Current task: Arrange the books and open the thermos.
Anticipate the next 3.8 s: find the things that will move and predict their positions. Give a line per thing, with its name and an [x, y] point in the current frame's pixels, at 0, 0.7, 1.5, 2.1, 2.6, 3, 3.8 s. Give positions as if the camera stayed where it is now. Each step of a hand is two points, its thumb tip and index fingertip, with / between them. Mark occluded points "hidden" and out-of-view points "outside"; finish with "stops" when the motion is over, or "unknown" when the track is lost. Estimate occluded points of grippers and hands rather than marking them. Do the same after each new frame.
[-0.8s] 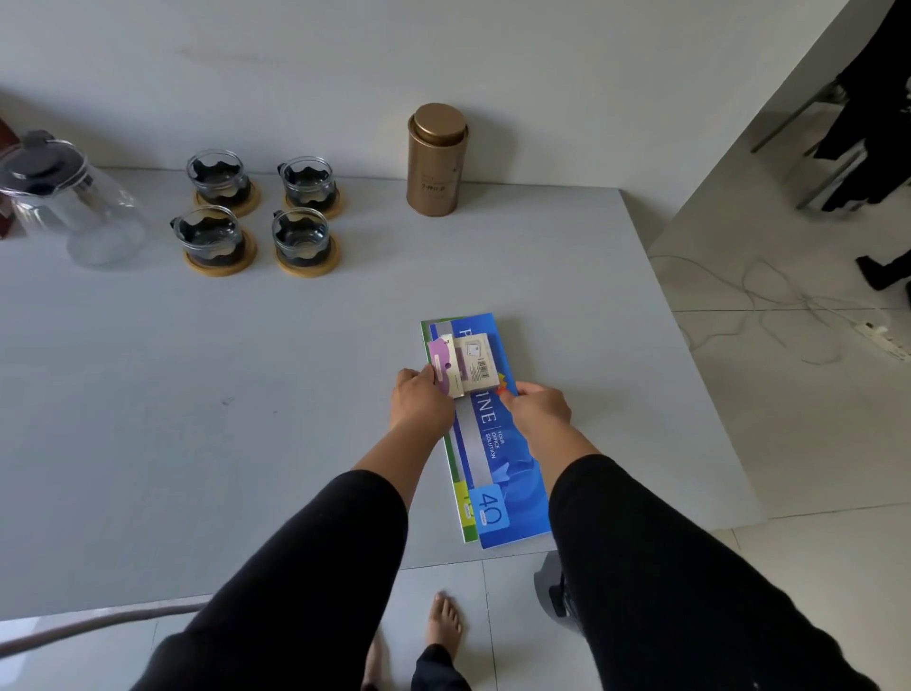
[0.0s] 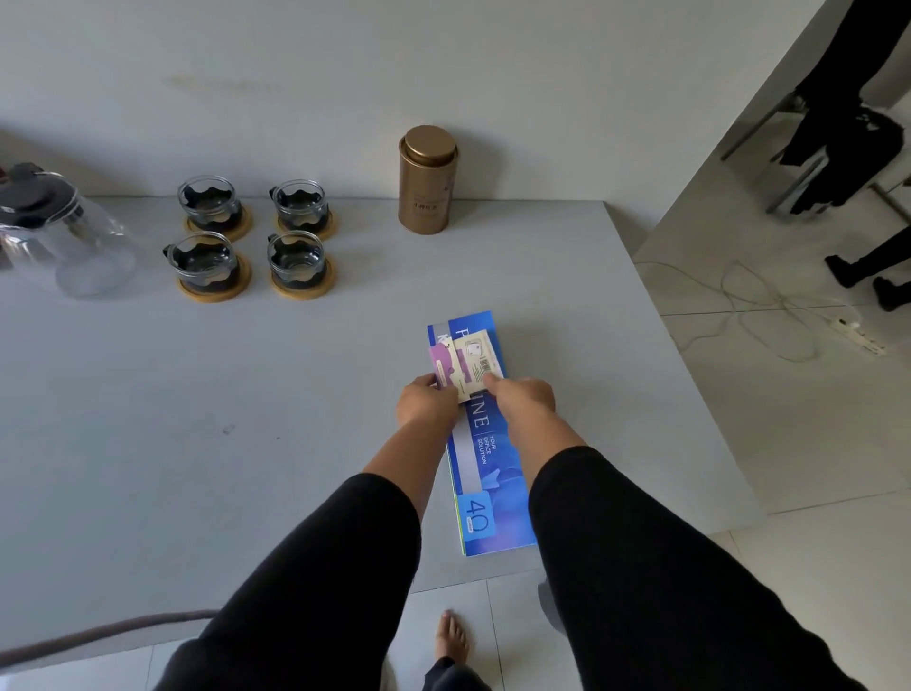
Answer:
stack of books with blue cover and small packet on top: [481, 430] [525, 251] [524, 235] [507, 232] stops
round gold thermos lid: [428, 142] [428, 142] [428, 142] [426, 140] [427, 133] [451, 118] [427, 262]
left hand: [454, 378]/[439, 378] [497, 230]/[481, 236] [485, 220]/[457, 224] [454, 175]/[406, 150] [455, 181]/[408, 152] [446, 195]/[387, 162] [376, 279]/[389, 256]
right hand: [482, 374]/[498, 396] [524, 227]/[530, 234] [512, 193]/[518, 195] [410, 153]/[442, 129] [410, 144]/[436, 141] [433, 126]/[463, 122] [412, 274]/[450, 247]

